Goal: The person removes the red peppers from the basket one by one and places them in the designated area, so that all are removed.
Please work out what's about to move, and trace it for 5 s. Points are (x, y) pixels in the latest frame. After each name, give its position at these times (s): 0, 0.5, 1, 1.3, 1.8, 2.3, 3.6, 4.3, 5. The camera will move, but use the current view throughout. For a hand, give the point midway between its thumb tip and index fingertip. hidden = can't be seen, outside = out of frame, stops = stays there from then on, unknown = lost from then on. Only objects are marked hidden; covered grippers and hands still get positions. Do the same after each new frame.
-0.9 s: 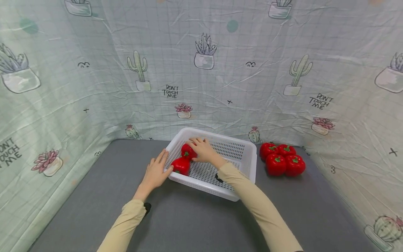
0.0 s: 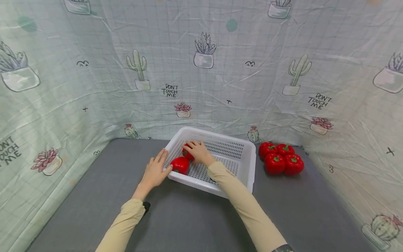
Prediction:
red bell pepper: (188, 152) (191, 154) (193, 156) (195, 157) (196, 157) (198, 155) (218, 156) (230, 165) (250, 167)
right hand: (186, 155) (187, 156) (190, 156) (192, 158) (194, 158) (193, 155) (213, 158) (226, 168) (247, 169)

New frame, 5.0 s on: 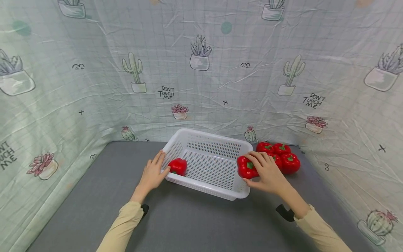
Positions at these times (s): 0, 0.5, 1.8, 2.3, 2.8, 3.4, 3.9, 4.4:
red bell pepper: (247, 167) (261, 170) (272, 177) (273, 178) stops
right hand: (244, 170) (259, 173) (269, 179) (272, 178) stops

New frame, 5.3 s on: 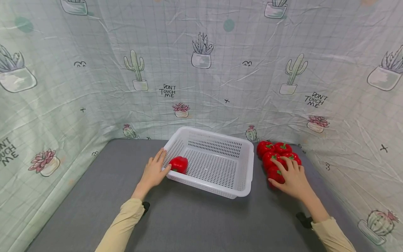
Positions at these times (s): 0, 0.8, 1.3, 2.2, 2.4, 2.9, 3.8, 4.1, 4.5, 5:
red bell pepper: (179, 165) (179, 165) (179, 165) (179, 165) (179, 165) (179, 165) (180, 168) (182, 168) (186, 169) (191, 170)
right hand: (271, 172) (239, 150) (218, 144) (188, 156) (185, 161) (177, 166) (177, 170) (179, 170) (183, 171) (189, 170)

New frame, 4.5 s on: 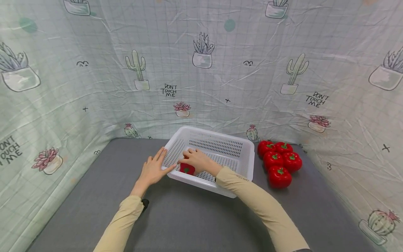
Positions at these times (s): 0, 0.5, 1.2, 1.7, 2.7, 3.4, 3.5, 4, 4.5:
red bell pepper: (187, 168) (192, 169) (194, 167) (196, 161) (214, 158) (235, 160) (237, 160) (248, 161) (265, 164)
right hand: (183, 170) (190, 169) (191, 169) (192, 162) (210, 159) (231, 162) (233, 162) (244, 162) (262, 165)

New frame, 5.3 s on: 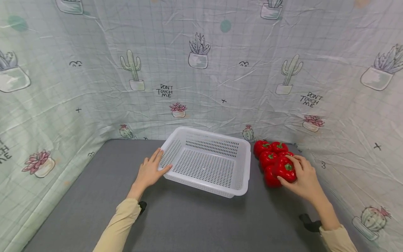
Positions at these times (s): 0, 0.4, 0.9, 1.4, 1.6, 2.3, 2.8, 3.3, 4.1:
red bell pepper: (285, 169) (296, 172) (303, 175) (302, 180) (300, 180) (297, 179) stops
right hand: (284, 169) (294, 171) (303, 173) (299, 179) (298, 179) (293, 178) (293, 178) (292, 177) (291, 174)

